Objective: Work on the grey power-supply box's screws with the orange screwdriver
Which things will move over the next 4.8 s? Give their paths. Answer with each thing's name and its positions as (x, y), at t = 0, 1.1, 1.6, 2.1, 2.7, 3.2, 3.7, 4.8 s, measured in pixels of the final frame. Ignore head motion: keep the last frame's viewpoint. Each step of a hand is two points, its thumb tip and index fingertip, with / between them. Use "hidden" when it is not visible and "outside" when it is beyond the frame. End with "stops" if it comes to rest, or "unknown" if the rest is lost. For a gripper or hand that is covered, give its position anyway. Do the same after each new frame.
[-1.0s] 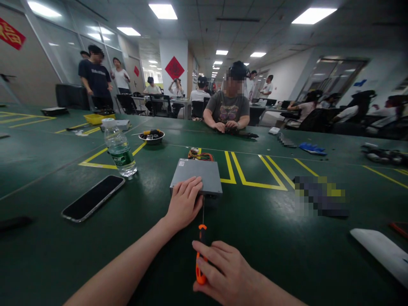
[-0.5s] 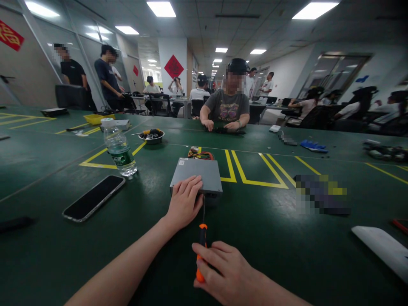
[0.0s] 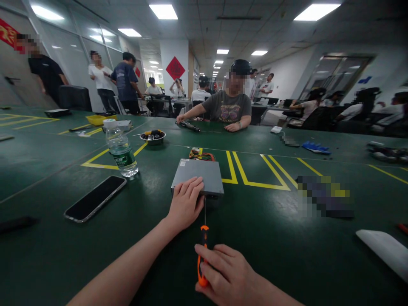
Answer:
orange and black screwdriver: (205, 238) (204, 238) (204, 239) (203, 238) (204, 238) (204, 239) (206, 240) (227, 238)
right hand: (200, 286)/(200, 270) (200, 288)/(195, 264) (200, 290)/(195, 262) (200, 289)/(194, 264) (199, 288)/(197, 265) (199, 289)/(198, 265) (204, 289)/(202, 268) (234, 285)/(228, 265)

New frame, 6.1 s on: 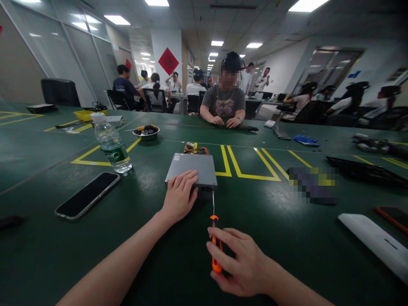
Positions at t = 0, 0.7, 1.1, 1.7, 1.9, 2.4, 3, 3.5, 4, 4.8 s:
right hand: (215, 273)/(208, 249) (206, 270)/(205, 250) (209, 274)/(203, 246) (208, 271)/(205, 249) (208, 271)/(209, 252) (207, 271)/(205, 253) (211, 271)/(210, 250) (212, 271)/(210, 250) (213, 272)/(209, 250) (211, 269)/(208, 248)

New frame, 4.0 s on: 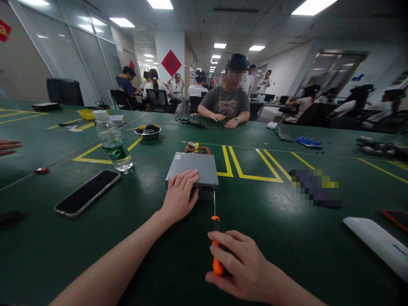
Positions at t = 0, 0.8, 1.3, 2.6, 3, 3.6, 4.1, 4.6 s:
orange and black screwdriver: (216, 228) (217, 228) (214, 227) (214, 226) (205, 228) (205, 225) (200, 228) (201, 227)
right hand: (214, 275)/(210, 252) (212, 271)/(209, 250) (210, 276)/(206, 250) (212, 273)/(209, 249) (207, 273)/(201, 253) (209, 273)/(201, 249) (195, 274)/(195, 255) (196, 272)/(196, 254)

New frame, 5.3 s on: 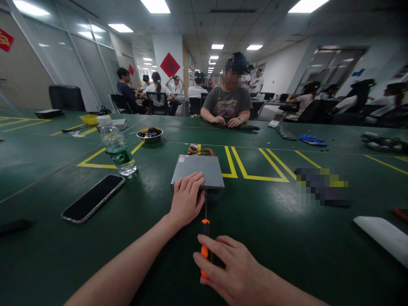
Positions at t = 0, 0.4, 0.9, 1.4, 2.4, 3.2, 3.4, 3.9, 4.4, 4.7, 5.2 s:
right hand: (206, 277)/(198, 259) (205, 279)/(198, 256) (204, 281)/(199, 253) (206, 282)/(201, 257) (207, 277)/(202, 262) (208, 278)/(200, 260) (205, 278)/(204, 264) (211, 267)/(209, 250) (207, 280)/(205, 260) (207, 280)/(203, 260) (202, 278)/(197, 257)

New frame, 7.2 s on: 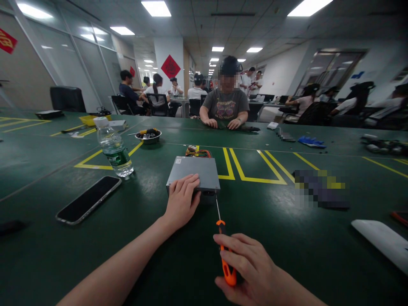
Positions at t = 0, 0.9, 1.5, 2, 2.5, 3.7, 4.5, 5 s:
right hand: (225, 277)/(220, 255) (220, 268)/(212, 256) (213, 282)/(209, 257) (221, 289)/(216, 253) (226, 290)/(217, 258) (212, 291)/(210, 254) (215, 286)/(208, 258) (221, 278)/(218, 261)

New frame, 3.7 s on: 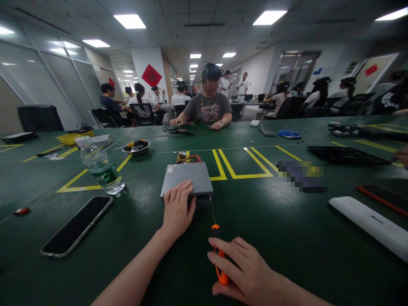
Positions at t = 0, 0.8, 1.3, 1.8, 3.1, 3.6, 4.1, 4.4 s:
orange and black screwdriver: (217, 235) (214, 236) (219, 234) (225, 232) (209, 240) (208, 236) (201, 239) (202, 238)
right hand: (217, 292)/(210, 256) (219, 287)/(209, 261) (223, 278)/(218, 261) (229, 257)/(225, 259) (213, 244)/(215, 253) (210, 239)/(212, 248) (204, 241)/(202, 244) (203, 238)/(204, 245)

